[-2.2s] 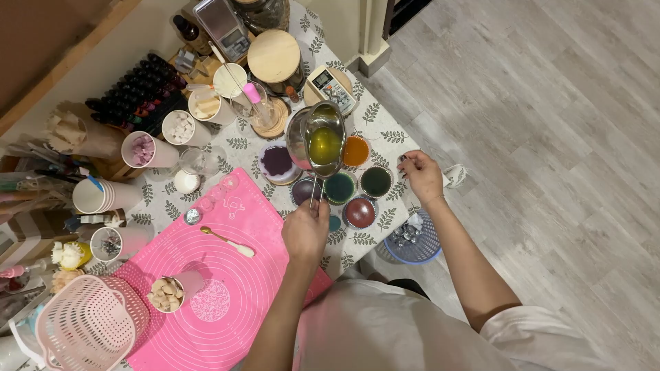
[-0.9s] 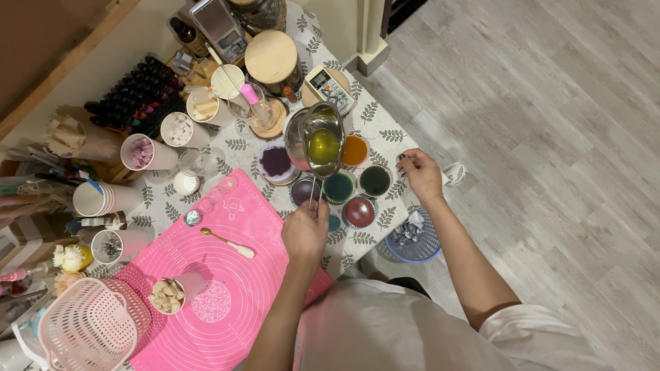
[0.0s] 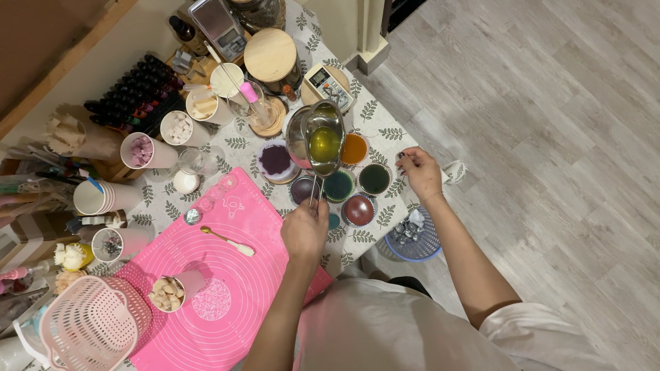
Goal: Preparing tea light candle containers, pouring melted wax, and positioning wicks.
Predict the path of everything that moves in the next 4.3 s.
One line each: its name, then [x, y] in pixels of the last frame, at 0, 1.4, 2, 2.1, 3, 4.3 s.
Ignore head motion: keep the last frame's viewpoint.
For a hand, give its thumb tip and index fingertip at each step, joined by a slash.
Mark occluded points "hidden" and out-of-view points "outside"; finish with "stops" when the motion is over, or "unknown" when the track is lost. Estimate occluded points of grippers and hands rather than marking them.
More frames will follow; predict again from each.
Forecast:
steel melting pot with wire handle: [315, 137] [318, 136] [309, 137] [309, 136] [235, 167] [165, 217]
left hand: [323, 200]/[319, 209] [324, 200]/[320, 210] [322, 202]/[320, 218] [323, 202]/[322, 219] [272, 231]/[272, 254] [211, 251]/[226, 267]
right hand: [403, 158]/[401, 155] [404, 158]/[400, 155] [404, 158]/[402, 155] [404, 157]/[402, 155] [407, 150]/[411, 146] [253, 201]/[254, 191]

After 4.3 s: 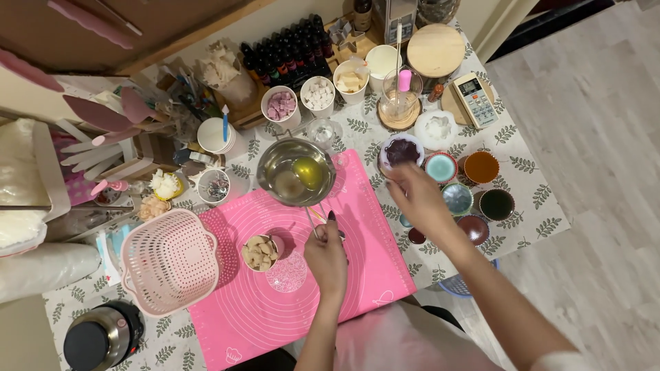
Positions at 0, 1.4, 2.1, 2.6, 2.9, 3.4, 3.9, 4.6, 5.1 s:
steel melting pot with wire handle: [296, 172] [296, 161] [306, 158] [308, 155] [310, 155] stops
left hand: [330, 220]/[338, 240] [324, 216]/[333, 235] [330, 215]/[333, 231] [329, 213]/[329, 228] stops
right hand: [390, 185]/[392, 176] [386, 171]/[392, 152] [399, 217]/[398, 204] [403, 221]/[401, 208] [403, 222]/[402, 211] stops

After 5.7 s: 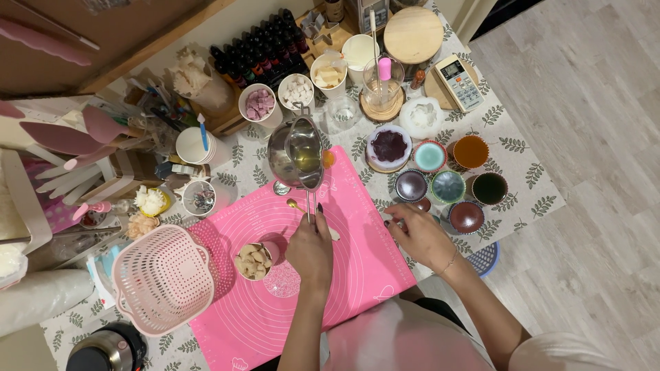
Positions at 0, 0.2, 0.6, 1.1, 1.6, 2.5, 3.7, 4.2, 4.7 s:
steel melting pot with wire handle: [295, 154] [295, 153] [295, 154] [294, 154] [292, 153] [270, 173] [271, 179] [284, 172] [283, 165]
left hand: [318, 213]/[319, 226] [318, 213]/[319, 226] [318, 213]/[317, 225] [316, 214]/[315, 227] [315, 214]/[313, 227] [308, 221]/[314, 251] [316, 219]/[327, 240] [325, 217]/[338, 233] [319, 215]/[333, 232]
right hand: [392, 224]/[389, 211] [393, 225]/[390, 212] [393, 225]/[389, 212] [394, 228]/[390, 214] [390, 229]/[387, 217] [393, 236]/[391, 224] [422, 243]/[420, 226] [412, 253]/[407, 237] [408, 255]/[403, 238]

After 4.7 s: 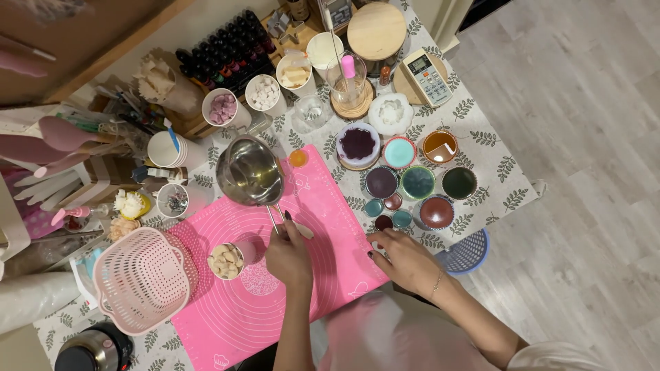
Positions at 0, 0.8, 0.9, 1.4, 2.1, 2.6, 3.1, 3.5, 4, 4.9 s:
steel melting pot with wire handle: [250, 171] [253, 164] [253, 165] [260, 161] [263, 161] [261, 162] [248, 168] [124, 233] outside outside
left hand: [287, 219]/[303, 235] [283, 218]/[284, 231] [283, 219]/[284, 229] [283, 220]/[282, 230] [282, 220]/[281, 230] [282, 221]/[280, 230] [283, 216]/[291, 227] [188, 263]/[198, 278] outside outside
right hand: [375, 256]/[371, 238] [371, 257]/[368, 241] [371, 258]/[369, 240] [373, 257]/[369, 239] [375, 255]/[372, 239] [375, 256]/[372, 237] [381, 263]/[378, 248] [348, 278]/[340, 261] [114, 278]/[96, 272] [61, 246]/[60, 244]

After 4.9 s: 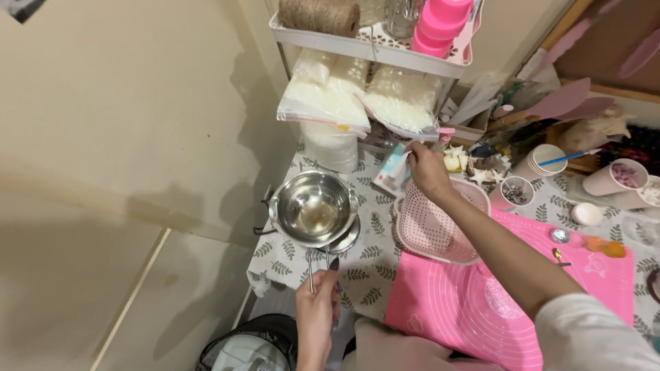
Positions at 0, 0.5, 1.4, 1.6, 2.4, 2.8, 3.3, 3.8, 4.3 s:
steel melting pot with wire handle: [312, 208] [316, 204] [367, 199] [355, 197] [407, 210] [466, 231] outside outside outside
white tissue: [406, 151] [400, 162] [393, 227] [438, 239] [391, 204] [442, 235] outside outside outside
left hand: [332, 273]/[337, 285] [334, 269]/[341, 278] [372, 276]/[378, 288] [365, 273]/[369, 287] [394, 287]/[387, 297] [442, 305]/[429, 312] outside outside outside
right hand: [412, 155]/[407, 151] [415, 154]/[412, 147] [417, 212]/[417, 200] [463, 227]/[465, 209] [413, 223]/[402, 204] [466, 250]/[463, 240] outside outside outside

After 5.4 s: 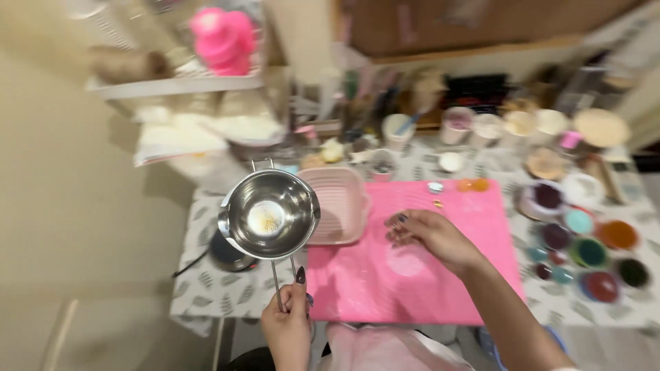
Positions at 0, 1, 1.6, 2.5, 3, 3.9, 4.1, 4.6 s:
steel melting pot with wire handle: [269, 214] [226, 218] [239, 205] [239, 220] stops
paper cup of beige wax chunks: [415, 214] [415, 214] [415, 214] [415, 214] [415, 214] [427, 218] [428, 218] [420, 213]
white tissue: hidden [284, 157] [270, 142] [492, 262] [497, 290] [517, 312] [519, 309] [508, 239]
left hand: [299, 280]/[307, 303] [255, 273]/[264, 289] [261, 267]/[270, 278] [228, 268]/[253, 285] [230, 264]/[200, 262] [437, 237]/[405, 211] [438, 232]/[410, 210] [438, 225]/[408, 207]
right hand: [405, 219]/[390, 225] [290, 149]/[289, 147] [281, 120]/[285, 119] [494, 221]/[485, 228] [496, 247]/[487, 241] [512, 288]/[508, 280] [513, 285]/[509, 277] [472, 212]/[461, 187]

